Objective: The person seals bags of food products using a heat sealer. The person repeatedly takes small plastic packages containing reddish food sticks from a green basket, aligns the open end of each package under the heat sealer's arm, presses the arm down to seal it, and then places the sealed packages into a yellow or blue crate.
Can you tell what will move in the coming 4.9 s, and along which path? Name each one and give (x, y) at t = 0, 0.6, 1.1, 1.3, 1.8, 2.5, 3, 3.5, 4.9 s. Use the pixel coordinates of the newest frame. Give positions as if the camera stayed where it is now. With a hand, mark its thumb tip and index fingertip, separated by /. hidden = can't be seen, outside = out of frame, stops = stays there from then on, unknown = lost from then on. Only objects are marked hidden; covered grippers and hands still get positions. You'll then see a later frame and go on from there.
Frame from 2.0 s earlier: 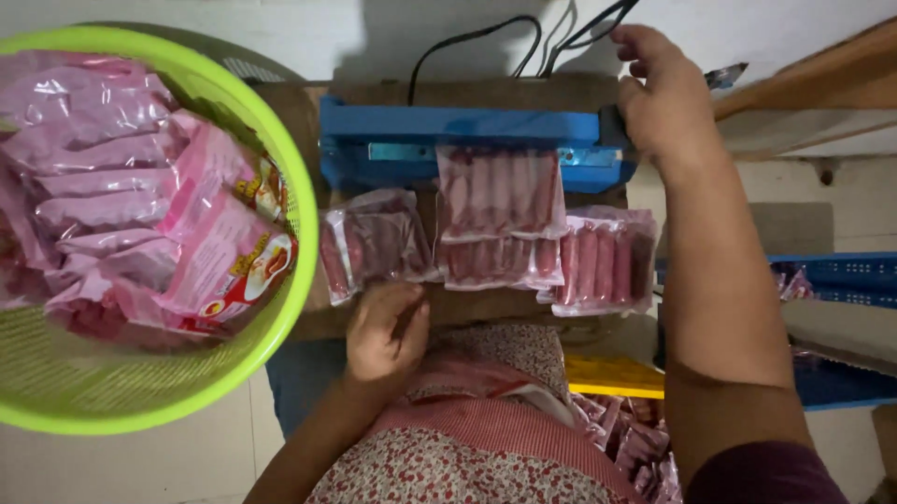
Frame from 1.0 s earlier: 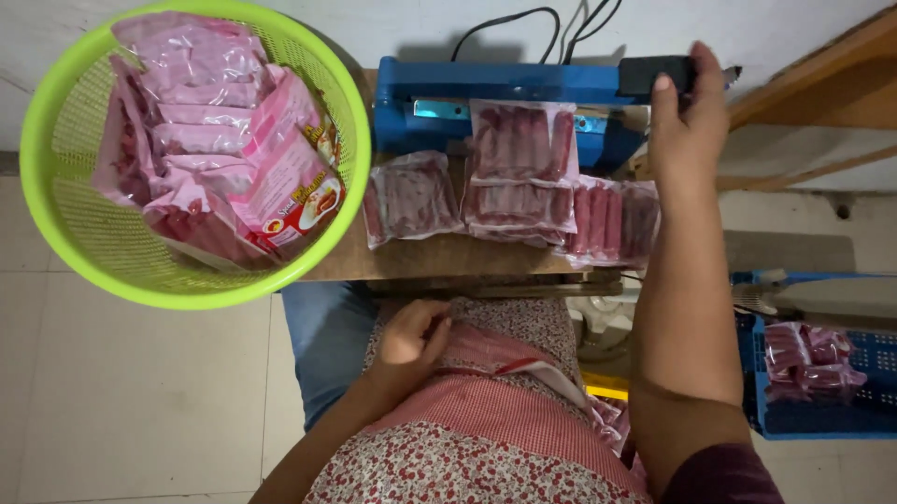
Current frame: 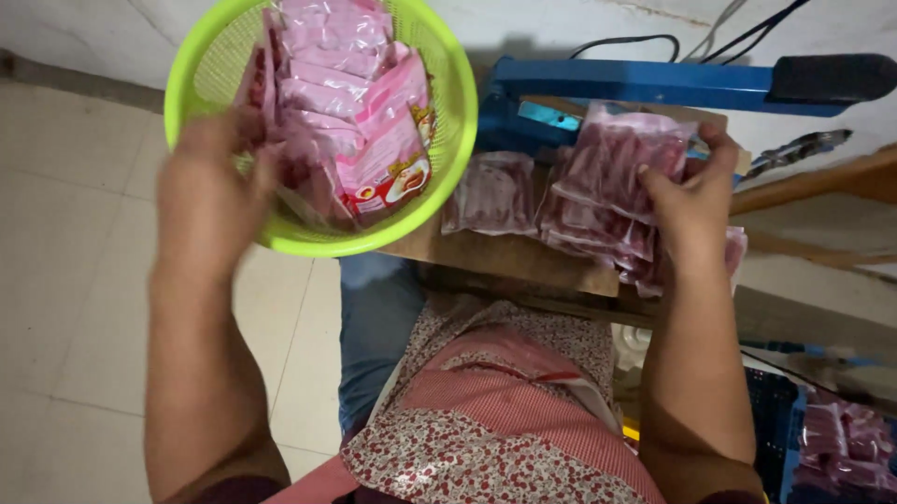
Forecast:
blue heat sealer arm with black handle: (694, 84) (694, 84) (694, 84) (694, 84) (694, 84) (694, 84) (694, 84) (679, 84) (635, 113)
pink packet of sausages: (624, 161) (503, 172) stops
pink packet of sausages: (258, 84) (253, 92) (457, 161) (519, 188) (593, 209) (598, 173) (613, 164) stops
left hand: (271, 152)/(257, 120) (231, 105)/(228, 112) (380, 116)/(360, 138) (461, 134)/(452, 146) (551, 179)/(545, 173) (584, 132)/(560, 115) (573, 129)/(554, 126) (543, 194)/(538, 183) (485, 294)/(486, 273)
right hand: (647, 169)/(697, 131) (519, 189)/(565, 123) (537, 162)/(533, 94) (578, 168)/(564, 144) (678, 180)/(662, 178) (666, 141)/(658, 155) (694, 141)/(691, 157) (838, 49)/(854, 36) (773, 120)/(773, 113)

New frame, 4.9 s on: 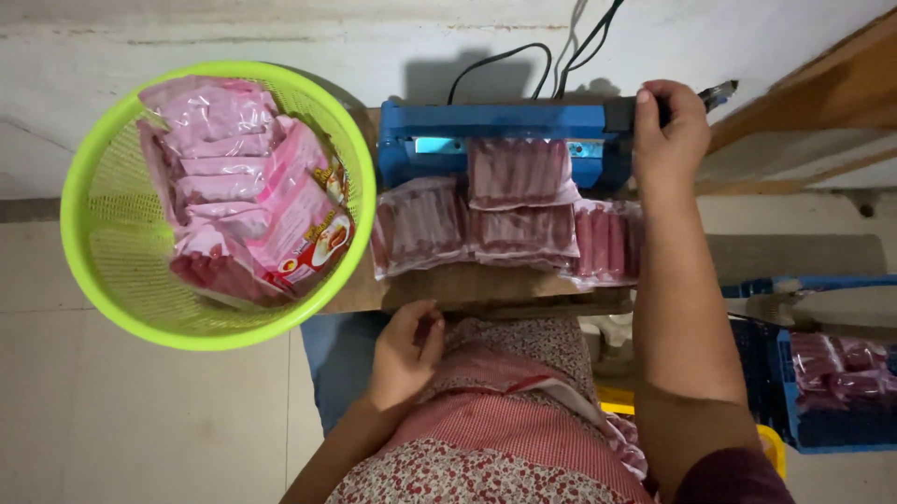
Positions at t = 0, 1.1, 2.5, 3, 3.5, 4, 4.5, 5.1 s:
blue heat sealer arm with black handle: (526, 120) (556, 98) stops
pink packet of sausages: (520, 171) (509, 175) (423, 200) stops
pink packet of sausages: (157, 168) (157, 168) (353, 218) (490, 231) (518, 243) (529, 241) (521, 179) (521, 175)
left hand: (437, 324)/(434, 303) (381, 327)/(378, 314) (293, 216)/(293, 234) (450, 256)/(440, 222) (469, 242)/(451, 240) (487, 197)/(472, 187) (483, 163)/(449, 144) (482, 149)/(470, 149)
right hand: (649, 97)/(648, 89) (525, 169)/(544, 147) (428, 263)/(420, 150) (492, 251)/(494, 205) (551, 215)/(546, 213) (584, 198)/(572, 197) (559, 134)/(551, 149) (567, 136)/(585, 156)

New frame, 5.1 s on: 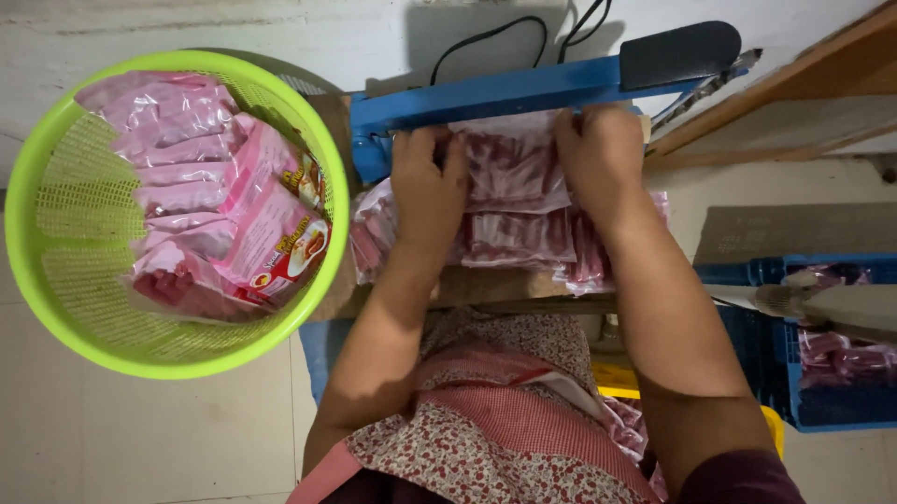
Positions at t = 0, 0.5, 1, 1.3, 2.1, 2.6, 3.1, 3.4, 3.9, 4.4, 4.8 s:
blue heat sealer arm with black handle: (547, 85) (547, 85) (536, 83) (506, 109) (505, 105) (515, 103) (539, 80) stops
pink packet of sausages: (507, 165) (503, 159) (503, 159) (503, 159) (503, 159) (503, 159) (503, 159) (500, 155) (434, 210) (381, 201) (381, 201)
pink packet of sausages: (278, 241) (278, 241) (278, 241) (278, 241) (278, 241) (278, 241) (278, 241) (278, 241) (276, 226) (255, 227) (465, 205)
left hand: (461, 140)/(448, 140) (457, 168)/(436, 141) (447, 232)/(436, 202) (451, 237)/(442, 211) (451, 293)/(452, 265) (246, 274)/(228, 248) (252, 260)/(224, 245) (253, 259)/(235, 251) (250, 254)/(239, 251) (239, 216)/(224, 233) (449, 252)/(453, 247)
right hand: (560, 118)/(580, 139) (580, 147)/(581, 129) outside (627, 53)/(629, 11) (650, 53)/(624, 19) (657, 67)/(661, 49) (574, 156)/(618, 120) (519, 168)/(567, 125) (454, 202)/(490, 132) (349, 332)/(347, 231) (466, 235)/(480, 195)

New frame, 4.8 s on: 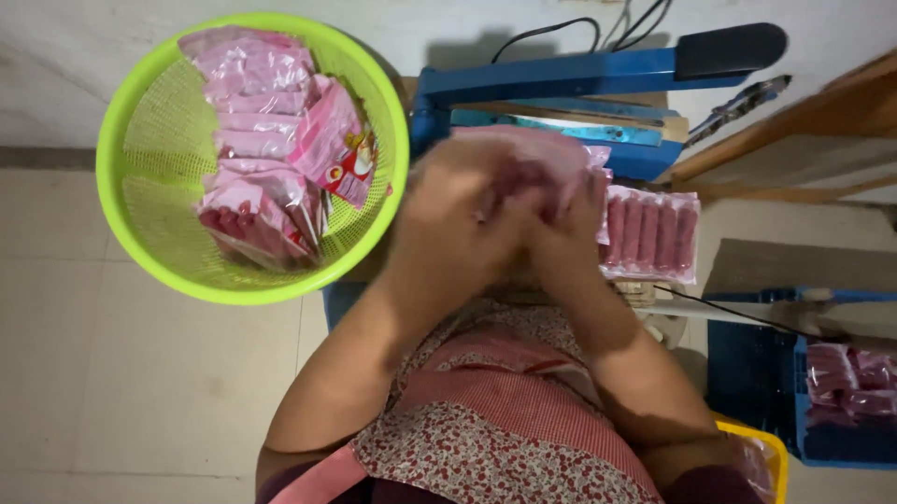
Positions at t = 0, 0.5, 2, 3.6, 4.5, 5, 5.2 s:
blue heat sealer arm with black handle: (603, 70) (603, 70) (603, 70) (570, 95) (543, 104) (560, 94) (583, 91)
pink packet of sausages: (530, 168) (568, 199) (547, 165) (543, 153) stops
left hand: (532, 185)/(534, 184) (532, 187)/(521, 164) (522, 148)/(491, 123) (486, 170)/(484, 163) (520, 206)/(520, 198) (474, 269)/(472, 260) (473, 273)/(470, 266)
right hand: (520, 203)/(536, 169) (622, 177)/(597, 171) (600, 120)/(595, 130) (665, 46)/(689, 36) (662, 49)/(654, 40) (692, 65)/(704, 53) (699, 88)/(724, 65)

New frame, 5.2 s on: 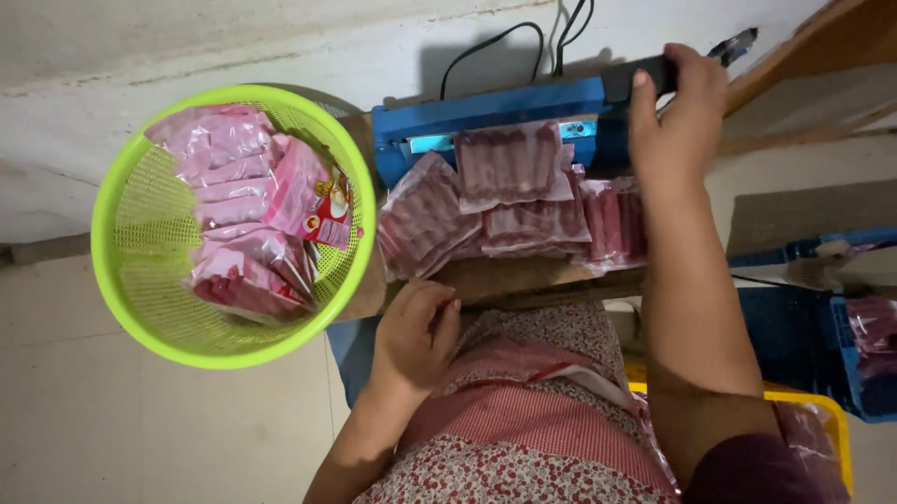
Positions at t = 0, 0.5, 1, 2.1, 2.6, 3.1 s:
blue heat sealer arm with black handle: (535, 99) (550, 77) stops
pink packet of sausages: (513, 165) (510, 157) (510, 157) (427, 204) (435, 199) (435, 199)
pink packet of sausages: (310, 195) (310, 195) (310, 195) (311, 196) (331, 225) (534, 199)
left hand: (454, 303)/(452, 295) (445, 312)/(442, 301) (435, 316)/(436, 307) (295, 213)/(281, 208) (323, 197)/(312, 209) (511, 230)/(449, 126)
right hand: (647, 75)/(668, 47) (543, 157)/(601, 97) (527, 145)/(575, 97) (426, 252)/(419, 209) (350, 310)/(354, 204) (513, 226)/(516, 191)

